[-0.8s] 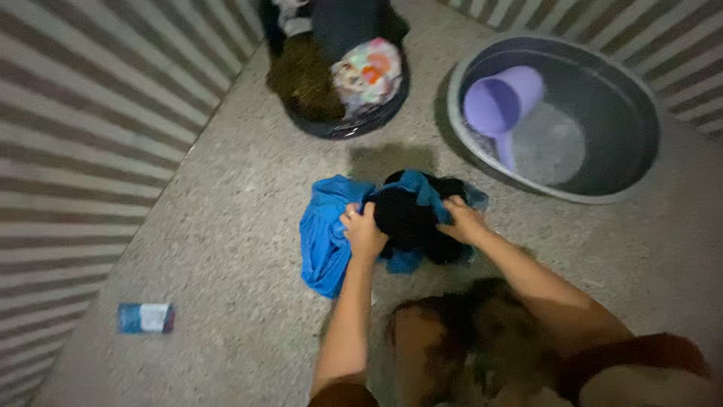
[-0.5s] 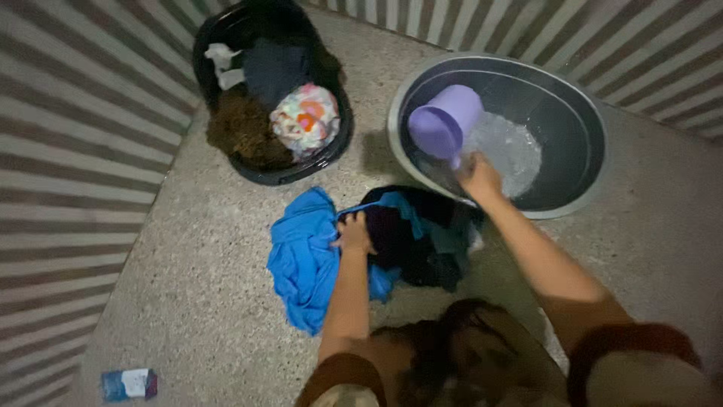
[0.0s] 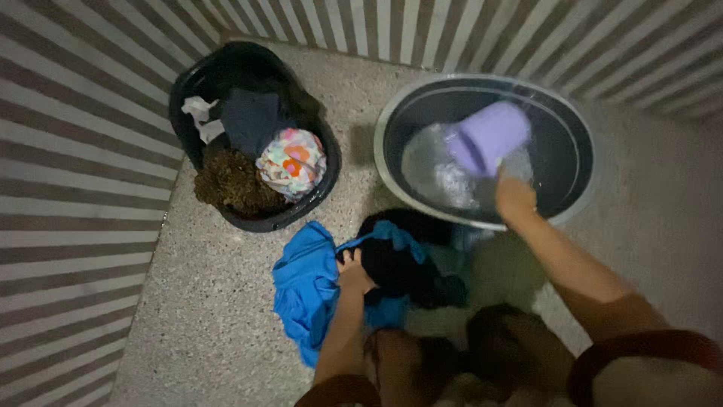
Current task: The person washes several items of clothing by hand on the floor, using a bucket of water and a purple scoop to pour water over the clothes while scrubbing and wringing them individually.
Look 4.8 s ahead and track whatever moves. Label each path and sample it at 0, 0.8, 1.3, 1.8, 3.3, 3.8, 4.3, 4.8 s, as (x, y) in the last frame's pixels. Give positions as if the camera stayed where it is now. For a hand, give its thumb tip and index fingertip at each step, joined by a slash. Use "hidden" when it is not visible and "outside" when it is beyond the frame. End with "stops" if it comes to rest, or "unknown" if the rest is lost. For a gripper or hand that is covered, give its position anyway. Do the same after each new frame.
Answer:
purple plastic scoop: (489, 139) (489, 228) (462, 329) (518, 189) (505, 275) stops
black garment: (393, 267) (400, 258) (412, 269) (399, 259) (390, 268) (367, 241) (368, 206) (371, 241)
left hand: (377, 287)/(359, 249) (395, 270)/(377, 251) (402, 289)/(385, 260) (392, 301)/(375, 270) (389, 318)/(376, 292) (408, 336)/(392, 298) (397, 299)/(382, 278) (409, 308)/(392, 291)
right hand: (503, 184)/(505, 182) (505, 261)/(506, 240) (479, 343)/(479, 316) (504, 220)/(510, 210) (445, 299)/(450, 244) (383, 322)/(388, 282) (434, 276)/(411, 266) (419, 259)/(383, 254)

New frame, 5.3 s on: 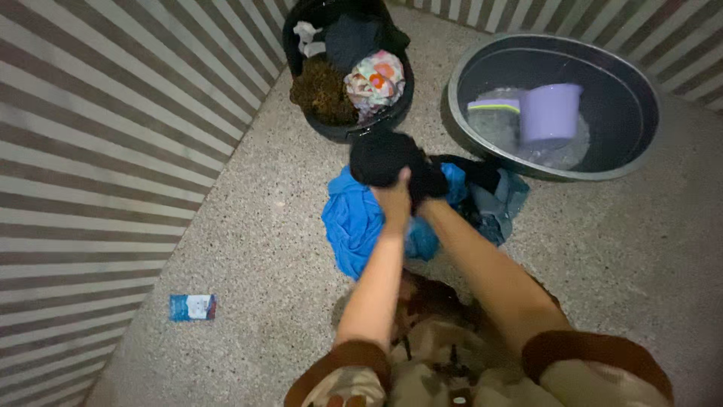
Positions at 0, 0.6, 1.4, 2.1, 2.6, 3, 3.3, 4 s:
purple plastic scoop: (548, 113) (555, 97) (581, 118) (522, 133) (577, 186) (546, 215) (550, 164) (514, 124)
black garment: (390, 162) (327, 41) stops
dark teal-grey garment: (497, 206) (497, 206) (477, 223) (477, 255) (469, 253) (489, 260) (491, 248) (484, 242)
left hand: (408, 172)/(381, 162) (362, 100)/(352, 99) (455, 257)/(465, 234) (450, 271)/(455, 261) (451, 284)/(465, 269) (490, 227)/(489, 207) (466, 260)/(473, 221) (460, 258)/(464, 232)
right hand: (432, 153)/(399, 153) (480, 96)/(510, 75) (509, 119)/(530, 116) (528, 170)/(535, 151) (589, 233)/(602, 195) (562, 260)/(559, 241) (565, 233)/(571, 242) (521, 152)/(527, 134)

